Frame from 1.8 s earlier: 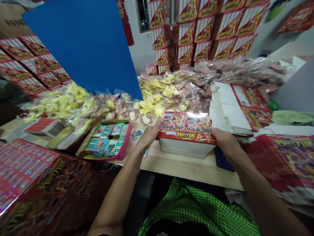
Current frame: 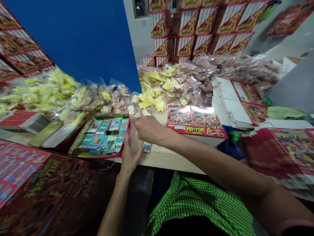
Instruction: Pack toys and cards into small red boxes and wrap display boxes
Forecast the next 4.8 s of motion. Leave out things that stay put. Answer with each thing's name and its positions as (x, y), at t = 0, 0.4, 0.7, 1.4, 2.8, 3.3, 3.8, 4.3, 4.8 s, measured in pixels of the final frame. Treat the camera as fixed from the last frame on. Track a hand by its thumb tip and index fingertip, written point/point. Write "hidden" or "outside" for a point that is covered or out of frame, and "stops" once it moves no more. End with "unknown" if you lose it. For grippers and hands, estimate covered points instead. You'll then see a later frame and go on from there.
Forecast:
clear plastic wrapping bag: (133, 138) (153, 90) (173, 101) (198, 112) (175, 149) (163, 156) (156, 161) (145, 159) (134, 170)
left hand: (145, 146)/(128, 131) (145, 141)/(140, 136) unknown
right hand: (137, 130)/(134, 129) (188, 59)/(181, 70) (241, 63)/(231, 77) (236, 89)/(246, 101) unknown

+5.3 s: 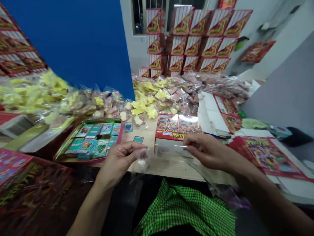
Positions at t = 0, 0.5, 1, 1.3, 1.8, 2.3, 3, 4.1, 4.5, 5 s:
clear plastic wrapping bag: (167, 161) (180, 161) (194, 162) (196, 158) (201, 164) (200, 167) (201, 169) (189, 161) (185, 157) (195, 167)
left hand: (146, 150)/(146, 150) (190, 178)/(189, 171) (180, 155)/(179, 161) (177, 149)/(172, 150) (185, 158)/(188, 157) (179, 157)/(182, 159) (180, 162)/(182, 160) (159, 146)/(161, 148) (168, 144)/(165, 146) (183, 154)/(185, 159)

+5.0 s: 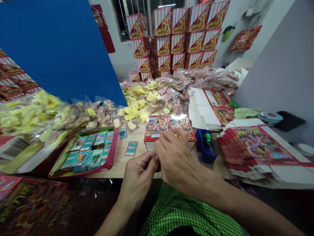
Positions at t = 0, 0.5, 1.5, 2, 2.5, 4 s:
clear plastic wrapping bag: (177, 167) (177, 169) (177, 167) (176, 167) (174, 168) (173, 173)
left hand: (163, 156)/(167, 160) (160, 157)/(166, 153) (157, 156)/(161, 154) (161, 157)/(165, 155) (158, 158)/(162, 154) (156, 163)/(156, 163)
right hand: (164, 154)/(157, 155) (163, 158)/(157, 158) (169, 147)/(166, 151) (160, 159)/(154, 161) (160, 157)/(157, 159) (154, 163)/(149, 167)

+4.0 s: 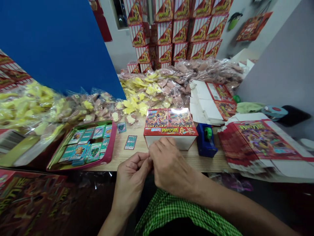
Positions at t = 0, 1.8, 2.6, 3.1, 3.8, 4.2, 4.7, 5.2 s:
clear plastic wrapping bag: (174, 167) (166, 154) (168, 139) (167, 132) (169, 143) (169, 143) (169, 142) (167, 147)
left hand: (157, 157)/(156, 157) (142, 126)/(137, 125) (140, 132)/(143, 126) (144, 123)/(144, 120) (149, 125)/(146, 127) (150, 127)/(141, 132) stops
right hand: (155, 156)/(149, 161) (302, 224)/(282, 217) (198, 128)/(194, 133) (190, 126)/(189, 126) (195, 124)/(202, 130) (193, 128)/(199, 134) stops

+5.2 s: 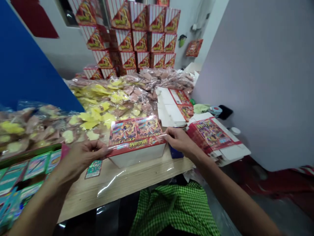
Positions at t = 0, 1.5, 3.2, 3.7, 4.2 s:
red display box: (137, 140) (137, 140) (134, 154) (137, 150) (134, 151)
clear plastic wrapping bag: (137, 164) (126, 142) (134, 152) (134, 146) (133, 147)
left hand: (113, 149)/(105, 154) (120, 118)/(117, 117) (107, 140)/(106, 141) (107, 129)/(100, 135) (104, 126)/(100, 132)
right hand: (162, 135)/(166, 139) (164, 131)/(154, 116) (155, 133)/(158, 134) (141, 116)/(144, 119) unknown

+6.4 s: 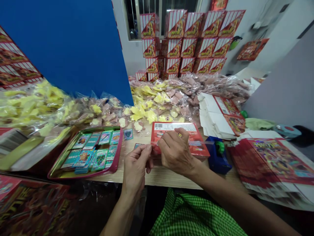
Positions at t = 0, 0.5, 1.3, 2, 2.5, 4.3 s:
left hand: (153, 144)/(154, 149) (154, 145)/(155, 147) (156, 145)/(158, 148) (158, 143)/(160, 145) (160, 143)/(161, 143) (164, 134)/(157, 129)
right hand: (162, 144)/(160, 149) (161, 146)/(160, 151) (161, 139)/(159, 139) (160, 141)/(158, 141) (161, 143)/(156, 142) unknown

